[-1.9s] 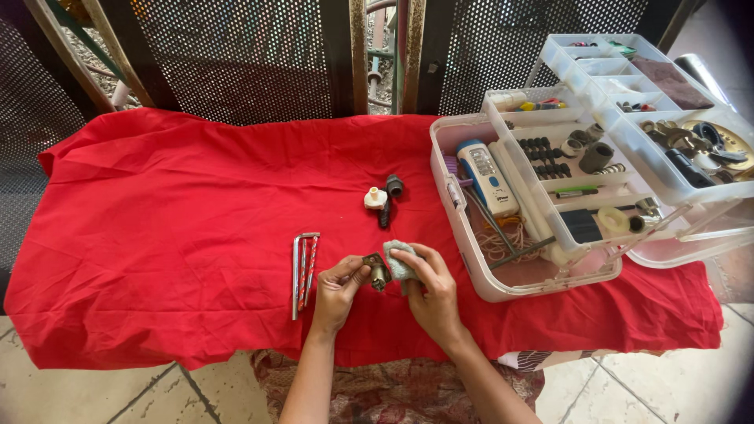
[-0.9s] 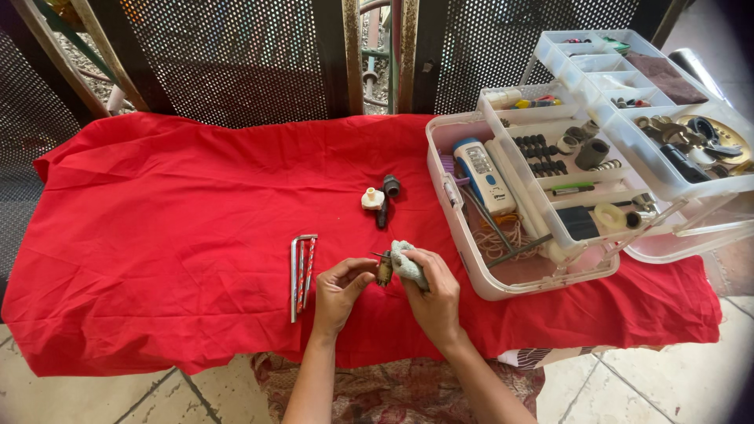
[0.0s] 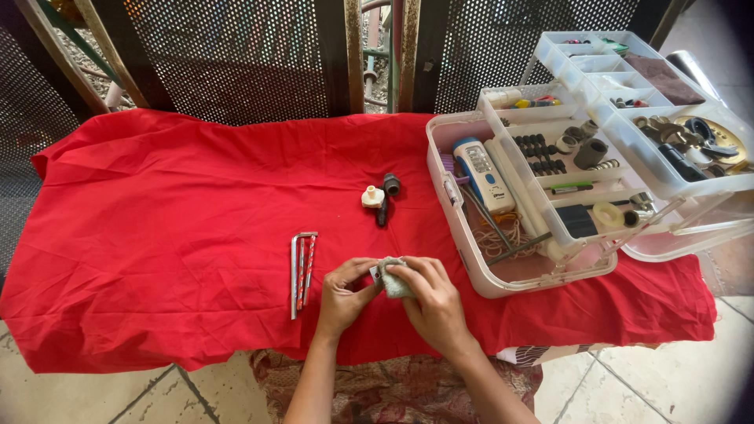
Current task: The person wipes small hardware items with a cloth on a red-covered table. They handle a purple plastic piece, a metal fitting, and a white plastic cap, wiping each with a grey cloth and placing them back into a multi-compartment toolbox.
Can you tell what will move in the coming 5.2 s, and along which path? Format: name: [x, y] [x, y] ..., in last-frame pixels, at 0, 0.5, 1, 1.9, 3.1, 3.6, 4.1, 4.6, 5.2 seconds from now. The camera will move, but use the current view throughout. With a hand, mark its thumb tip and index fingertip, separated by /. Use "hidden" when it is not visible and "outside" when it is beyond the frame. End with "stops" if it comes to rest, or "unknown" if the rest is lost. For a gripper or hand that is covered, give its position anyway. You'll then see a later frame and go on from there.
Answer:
metal door latch fitting: [378, 272] [379, 270] [380, 267] [383, 270] [384, 253] [381, 259] [378, 264] [383, 265] [390, 273]
grey wiping cloth: [396, 279] [386, 284] [408, 275] [412, 260] [400, 281] [395, 286] [401, 281] [417, 276] [411, 275]
left hand: [383, 284]/[382, 261] [381, 281]/[380, 259] [384, 278]/[380, 259] [386, 281]/[382, 262] [378, 273]/[376, 247] [380, 285]/[371, 244] [377, 287]/[372, 246] [380, 289]/[375, 247] [387, 298]/[384, 251]
right hand: [407, 291]/[393, 266] [397, 301]/[382, 281] [415, 280]/[405, 264] [420, 273]/[410, 246] [401, 289]/[395, 264] [395, 297]/[386, 268] [406, 291]/[396, 264] [424, 276]/[419, 252] [416, 272]/[403, 257]

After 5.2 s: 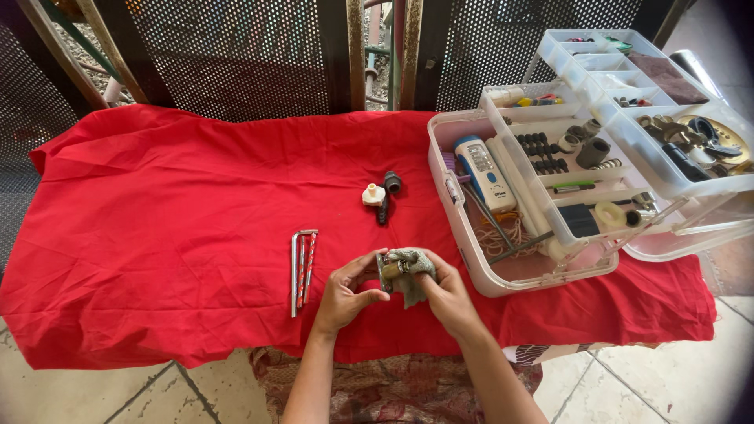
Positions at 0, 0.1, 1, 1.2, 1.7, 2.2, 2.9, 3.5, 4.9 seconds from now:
metal door latch fitting: [390, 271] [392, 272] [374, 257] [369, 254] [393, 246] [457, 202] [479, 174] hidden hidden
grey wiping cloth: [412, 273] [415, 274] [406, 280] [409, 258] [433, 275] [469, 254] [469, 254] [469, 254] [439, 214]
white plastic cap with stem: [373, 194] [373, 194] [373, 194] [373, 194] [373, 194] [373, 194] [373, 194] [373, 194] [399, 226]
left hand: [387, 297]/[385, 250] [387, 297]/[386, 251] [382, 281]/[365, 238] [377, 278]/[361, 237] [399, 273]/[381, 231] [447, 225]/[437, 202] [467, 193]/[462, 168] [437, 204]/[437, 186] [407, 237]/[403, 216]
right hand: [416, 271]/[403, 255] [413, 268]/[399, 255] [412, 292]/[397, 262] [411, 275]/[401, 241] [412, 279]/[408, 254] [476, 224]/[478, 211] [496, 194]/[498, 186] [472, 189]/[470, 188] [424, 234]/[427, 210]

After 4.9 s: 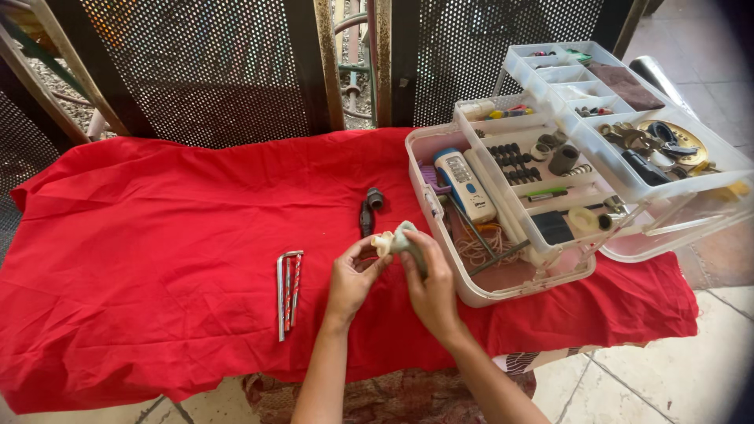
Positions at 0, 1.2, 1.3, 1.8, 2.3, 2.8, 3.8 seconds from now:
grey wiping cloth: [406, 241] [367, 268] [375, 260] [349, 269] [366, 263] [369, 266] [398, 280]
white plastic cap with stem: [383, 244] [368, 254] [369, 254] [366, 264] [377, 268] [376, 268] [387, 273]
left hand: [389, 256]/[384, 235] [370, 270]/[364, 244] [370, 272]/[366, 245] [372, 282]/[371, 248] [382, 287]/[381, 252] [383, 284]/[378, 251] [397, 290]/[392, 252]
right hand: [405, 253]/[406, 229] [385, 268]/[388, 246] [390, 265]/[392, 242] [384, 278]/[376, 259] [397, 271]/[388, 252] [396, 281]/[388, 259] [399, 276]/[400, 259]

